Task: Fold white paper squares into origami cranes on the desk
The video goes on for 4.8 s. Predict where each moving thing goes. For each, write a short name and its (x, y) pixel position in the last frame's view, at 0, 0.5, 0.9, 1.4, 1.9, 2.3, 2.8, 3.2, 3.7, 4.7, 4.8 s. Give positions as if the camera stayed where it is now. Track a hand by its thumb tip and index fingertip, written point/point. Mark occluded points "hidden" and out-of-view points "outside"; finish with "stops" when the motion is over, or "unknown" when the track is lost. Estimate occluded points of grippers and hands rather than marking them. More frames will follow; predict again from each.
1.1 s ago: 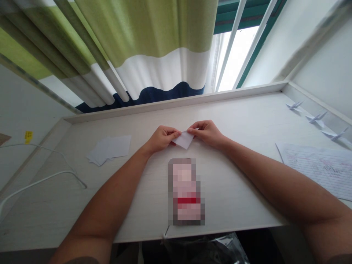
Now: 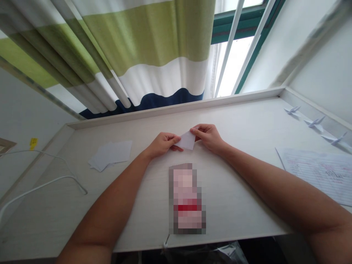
creased white paper square: (187, 141) (186, 131) (188, 127) (189, 128) (186, 129) (182, 130) (185, 130) (186, 132) (185, 134) (187, 138) (185, 141)
left hand: (184, 138)/(183, 143) (180, 132)/(181, 139) (182, 130)/(179, 139) (184, 130)/(183, 132) (188, 137)/(184, 131) (175, 126)/(182, 134) (177, 125)/(185, 135) (182, 132)/(182, 132) (181, 136)/(182, 135) (183, 138)/(183, 135) (184, 138)/(184, 136)
right hand: (189, 129)/(190, 133) (196, 119)/(191, 127) (194, 124)/(190, 131) (192, 125)/(192, 132) (190, 129)/(192, 135) (192, 125)/(195, 132) (190, 129)/(193, 133) (189, 129)/(191, 133) (188, 132)/(189, 134) (187, 132)/(188, 132) (186, 134)/(187, 134)

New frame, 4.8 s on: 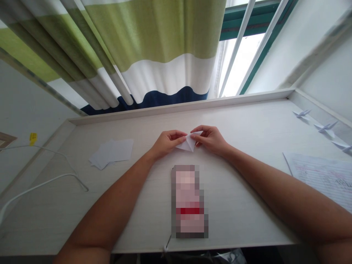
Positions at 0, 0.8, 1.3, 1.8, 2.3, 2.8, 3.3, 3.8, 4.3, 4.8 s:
creased white paper square: (189, 142) (189, 141) (190, 139) (188, 133) (189, 132) (189, 135) (189, 137) (189, 142) stops
right hand: (190, 135)/(190, 134) (191, 135)/(191, 134) (193, 133)/(192, 132) (191, 137)/(189, 135) (194, 136)/(190, 137) (190, 138)/(189, 138) (190, 138)/(187, 139) (191, 135)/(191, 138) (191, 134)/(192, 135) (194, 129)/(196, 138)

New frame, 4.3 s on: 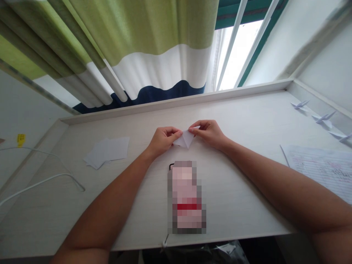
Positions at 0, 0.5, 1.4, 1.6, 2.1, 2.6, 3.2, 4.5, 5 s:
creased white paper square: (185, 139) (185, 138) (188, 140) (188, 141) (188, 140) (189, 138) (193, 133) (191, 131) (188, 129)
left hand: (184, 132)/(182, 136) (184, 133)/(181, 137) (190, 142)/(188, 143) (189, 143)/(187, 145) (190, 145)/(188, 146) (190, 146)/(187, 148) (188, 138)/(189, 144) (183, 132)/(182, 139) (180, 128)/(180, 128)
right hand: (188, 129)/(189, 130) (190, 124)/(192, 133) (187, 132)/(189, 135) (187, 133)/(188, 135) (187, 132)/(189, 134) (192, 123)/(195, 135) (199, 115)/(197, 127) (201, 113)/(198, 126) (198, 115)/(192, 124)

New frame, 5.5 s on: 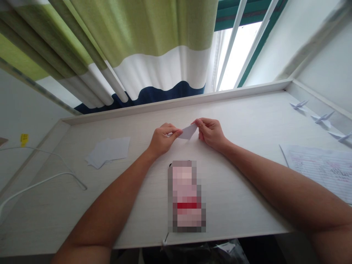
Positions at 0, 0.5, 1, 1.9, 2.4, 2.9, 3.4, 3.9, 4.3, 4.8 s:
creased white paper square: (188, 131) (188, 132) (189, 127) (186, 127) (185, 133) (185, 127) (186, 125) (190, 124) (185, 125) (184, 130)
left hand: (183, 130)/(182, 133) (182, 129)/(178, 133) (189, 136)/(187, 136) (187, 133)/(186, 133) (182, 127)/(184, 130) (175, 123)/(180, 122) (176, 125)/(180, 123) (178, 126)/(181, 124) (180, 131)/(178, 119) (176, 132)/(177, 126)
right hand: (196, 118)/(192, 128) (196, 116)/(200, 131) (195, 118)/(194, 127) (191, 123)/(193, 125) (188, 128)/(189, 129) (195, 117)/(194, 120) (198, 113)/(195, 128) (200, 112)/(197, 121) (193, 121)/(193, 119) (190, 129)/(192, 116)

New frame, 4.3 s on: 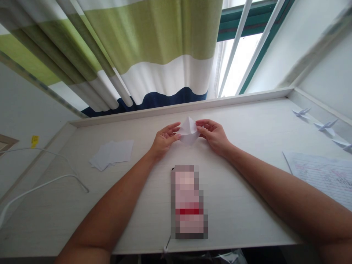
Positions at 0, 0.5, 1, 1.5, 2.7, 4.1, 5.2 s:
left hand: (183, 136)/(181, 124) (178, 136)/(180, 131) (184, 135)/(182, 131) (184, 134)/(184, 128) (185, 135)/(182, 130) stops
right hand: (196, 127)/(196, 124) (193, 134)/(194, 121) (190, 133)/(189, 131) (191, 131)/(191, 128) (194, 127)/(196, 115) (190, 133)/(190, 126) (189, 133)/(189, 128)

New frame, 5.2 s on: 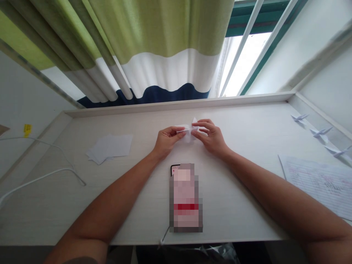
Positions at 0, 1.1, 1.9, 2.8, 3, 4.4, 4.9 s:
left hand: (187, 133)/(184, 129) (185, 131)/(182, 126) (187, 133)/(186, 130) (188, 136)/(186, 135) (188, 134)/(185, 134) (188, 132)/(182, 124) (187, 131)/(177, 122)
right hand: (191, 132)/(190, 127) (190, 134)/(187, 129) (190, 136)/(190, 135) (188, 136)/(189, 135) (188, 136)/(187, 135) (197, 126)/(199, 121) (194, 128)/(199, 124)

